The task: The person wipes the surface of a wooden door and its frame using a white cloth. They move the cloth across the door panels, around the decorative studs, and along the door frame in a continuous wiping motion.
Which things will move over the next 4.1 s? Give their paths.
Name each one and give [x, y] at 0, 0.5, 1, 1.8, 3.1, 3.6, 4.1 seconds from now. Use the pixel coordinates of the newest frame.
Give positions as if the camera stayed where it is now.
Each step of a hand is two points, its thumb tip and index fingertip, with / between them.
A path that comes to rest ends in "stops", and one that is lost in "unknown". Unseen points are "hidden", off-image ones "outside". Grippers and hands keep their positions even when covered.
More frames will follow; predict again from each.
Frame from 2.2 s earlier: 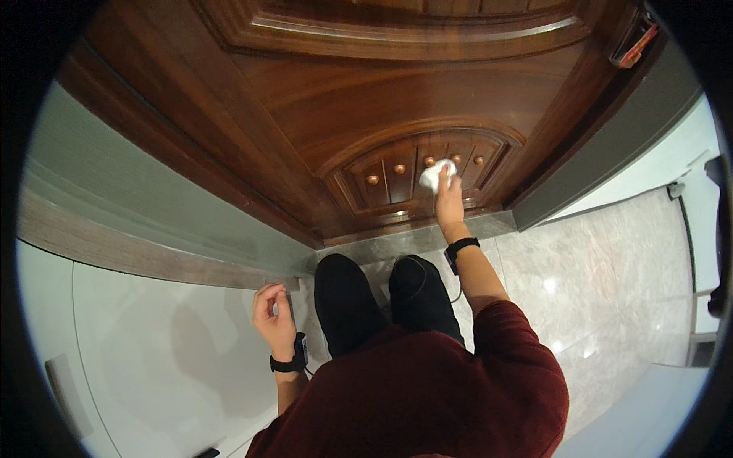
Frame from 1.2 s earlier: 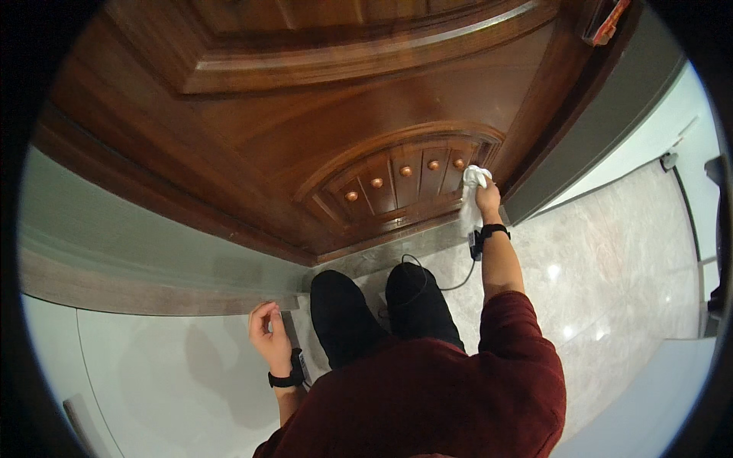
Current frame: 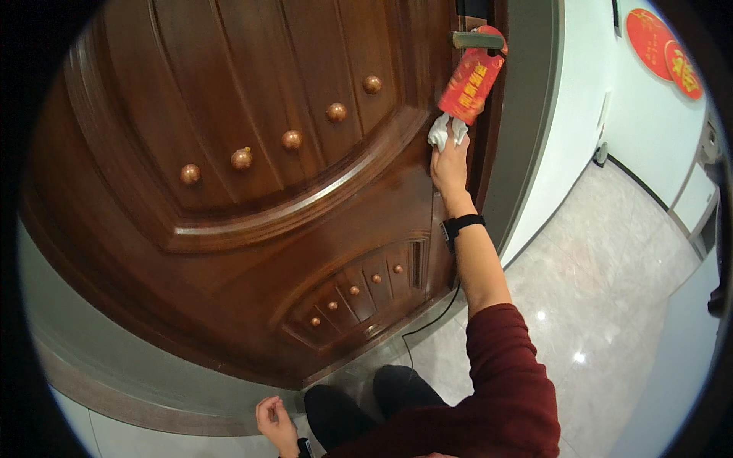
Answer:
white cloth: [443, 132] [481, 166] [502, 113] [483, 153] [503, 156] [484, 155] [470, 136]
right hand: [436, 145]/[449, 117] [480, 168]/[485, 153] [483, 129]/[505, 105] [478, 161]/[499, 141] [504, 152]/[511, 139] [486, 161]/[498, 140] [479, 140]/[477, 121]

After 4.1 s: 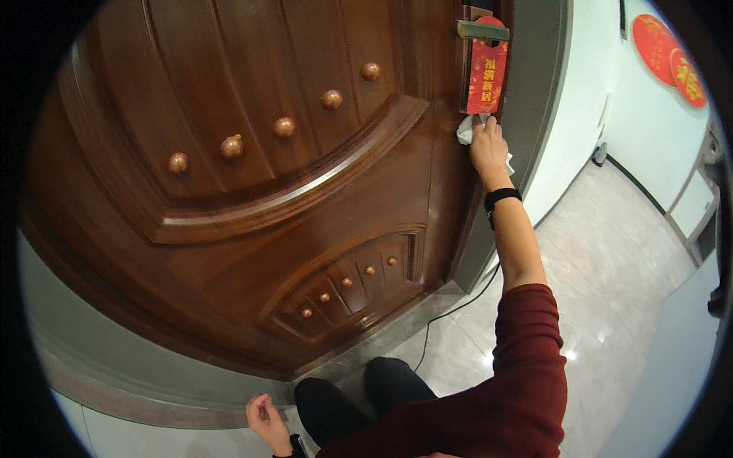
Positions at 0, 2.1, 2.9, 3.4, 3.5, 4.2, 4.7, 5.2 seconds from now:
white cloth: [470, 129] [403, 129] [347, 111] [361, 127] [331, 121] [288, 160] [256, 154] [261, 154]
left hand: [267, 401]/[266, 397] [265, 409]/[265, 406] [264, 407]/[263, 403] [268, 411]/[266, 407] [267, 412]/[265, 409] [271, 415]/[270, 412] [268, 415]/[266, 412] [269, 407]/[268, 404]
right hand: [478, 133]/[476, 114] [409, 143]/[392, 102] [362, 131]/[339, 83] [375, 149]/[343, 106] [353, 146]/[324, 97] [309, 181]/[285, 132] [278, 161]/[236, 127] [285, 151]/[238, 152]

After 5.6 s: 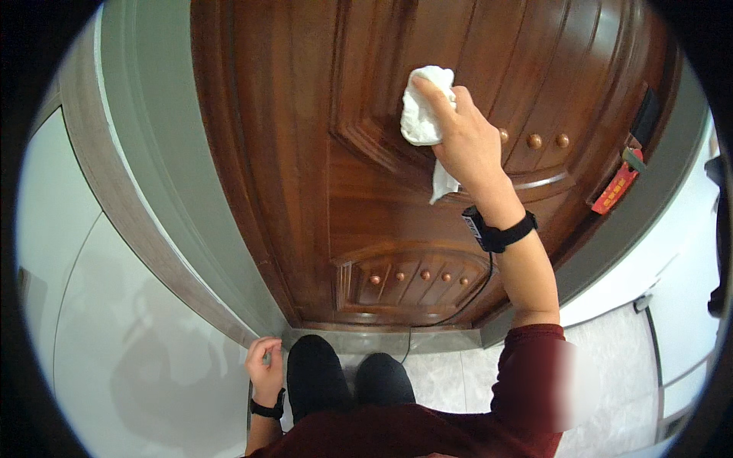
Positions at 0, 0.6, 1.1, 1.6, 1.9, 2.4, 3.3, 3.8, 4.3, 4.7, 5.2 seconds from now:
white cloth: [425, 108] [405, 141] [421, 129] [359, 66] [368, 151] [316, 95] [404, 175] [481, 195] [567, 177] [506, 207] [491, 235]
left hand: [275, 346]/[277, 343] [276, 344]/[277, 341] [271, 348]/[272, 345] [273, 346]/[274, 343] [290, 340]/[292, 337] [285, 343]/[286, 339] [290, 334]/[292, 331] [287, 339]/[290, 336] [281, 340]/[284, 336] [287, 339]/[288, 336] [271, 344]/[274, 341]
right hand: [445, 126]/[419, 85] [421, 156]/[410, 109] [441, 144]/[419, 110] [367, 89]/[385, 42] [383, 163]/[375, 118] [336, 106]/[317, 69] [422, 188]/[408, 158] [492, 214]/[485, 179] [558, 197]/[568, 166] [500, 226]/[516, 189] [487, 245]/[504, 218]

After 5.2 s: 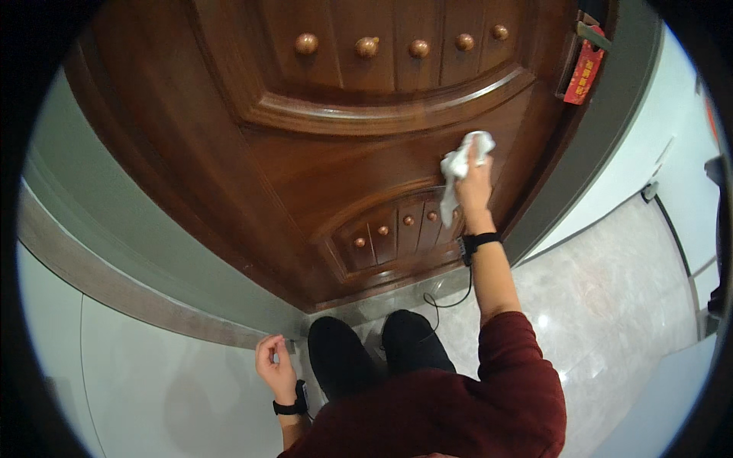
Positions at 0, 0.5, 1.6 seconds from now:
white cloth: [464, 159] [465, 164] [384, 167]
left hand: [280, 343]/[281, 339] [288, 343]/[289, 340] [301, 304]/[295, 296]
right hand: [464, 170]/[472, 137] [458, 172]/[484, 142] [389, 179]/[371, 156]

